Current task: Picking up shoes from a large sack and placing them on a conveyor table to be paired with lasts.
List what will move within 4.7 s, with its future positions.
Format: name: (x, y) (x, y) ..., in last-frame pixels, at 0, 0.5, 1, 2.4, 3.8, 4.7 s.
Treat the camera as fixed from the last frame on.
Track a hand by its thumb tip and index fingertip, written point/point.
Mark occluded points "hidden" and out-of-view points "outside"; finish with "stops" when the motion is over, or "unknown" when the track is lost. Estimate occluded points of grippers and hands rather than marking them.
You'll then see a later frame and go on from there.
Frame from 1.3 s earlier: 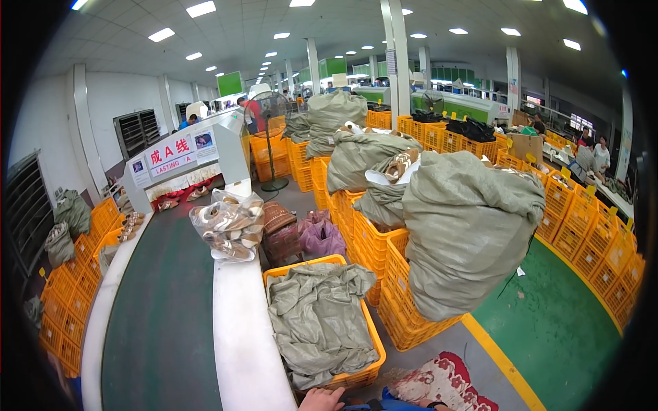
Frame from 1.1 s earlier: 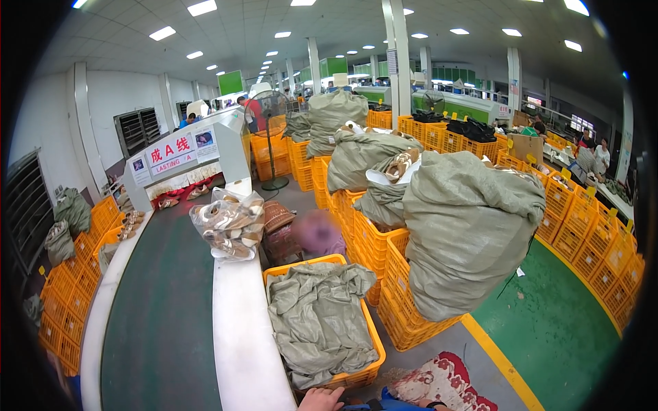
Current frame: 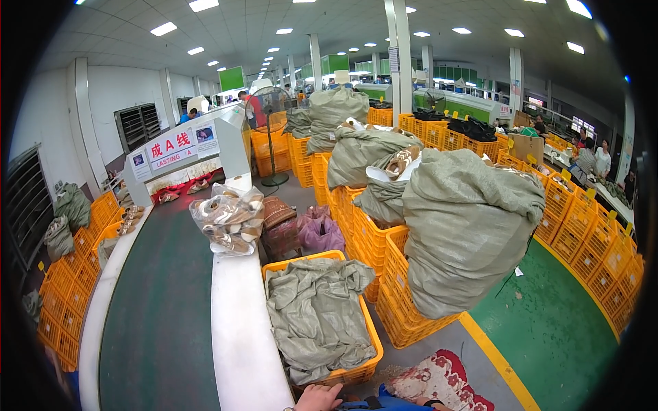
left hand: (341, 401)/(340, 386) (341, 402)/(339, 386) (341, 402)/(339, 388) (195, 372)/(193, 368) (184, 394)/(182, 387) (176, 400)/(174, 394)

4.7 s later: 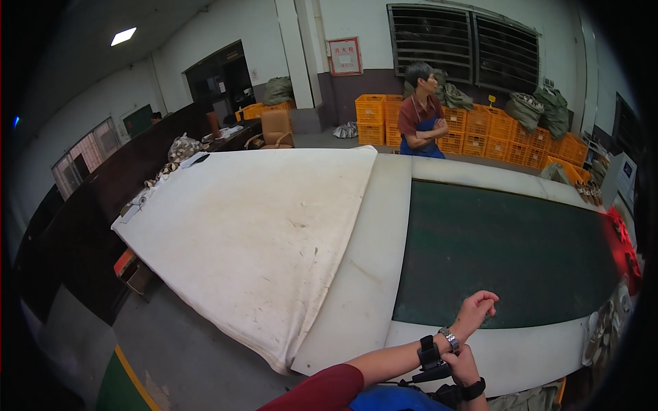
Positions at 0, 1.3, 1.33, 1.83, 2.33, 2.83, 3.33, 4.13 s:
left hand: (491, 300)/(496, 298) (491, 294)/(496, 292) (491, 295)/(497, 294) (491, 300)/(496, 298) (489, 297)/(492, 295) (487, 294)/(489, 292) (487, 296)/(489, 293) (513, 343)/(518, 340)
right hand: (441, 357)/(438, 348) (441, 347)/(436, 344) (442, 348)/(436, 345) (441, 353)/(435, 353) (441, 351)/(435, 352) (442, 351)/(436, 349) (440, 353)/(434, 352) (450, 380)/(446, 375)

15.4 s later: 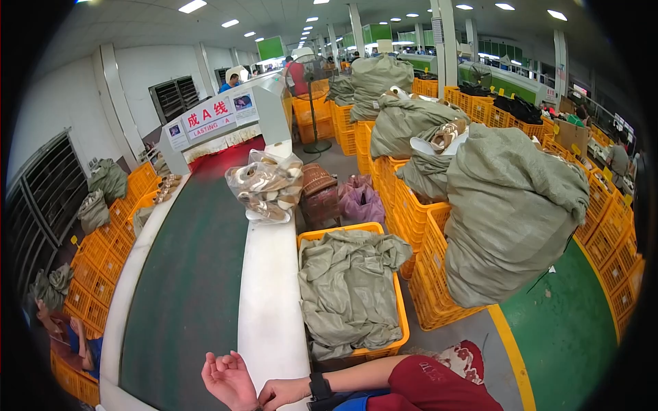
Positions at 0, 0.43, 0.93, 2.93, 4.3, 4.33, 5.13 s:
left hand: (207, 362)/(209, 354) (213, 364)/(214, 357) (264, 364)/(264, 357) (250, 371)/(249, 363) (260, 366)/(260, 359) (258, 365)/(259, 359) (243, 358)/(247, 355)
right hand: (264, 410)/outside (265, 409)/outside (271, 408)/(264, 405) outside/(252, 404) outside outside outside/(252, 407)

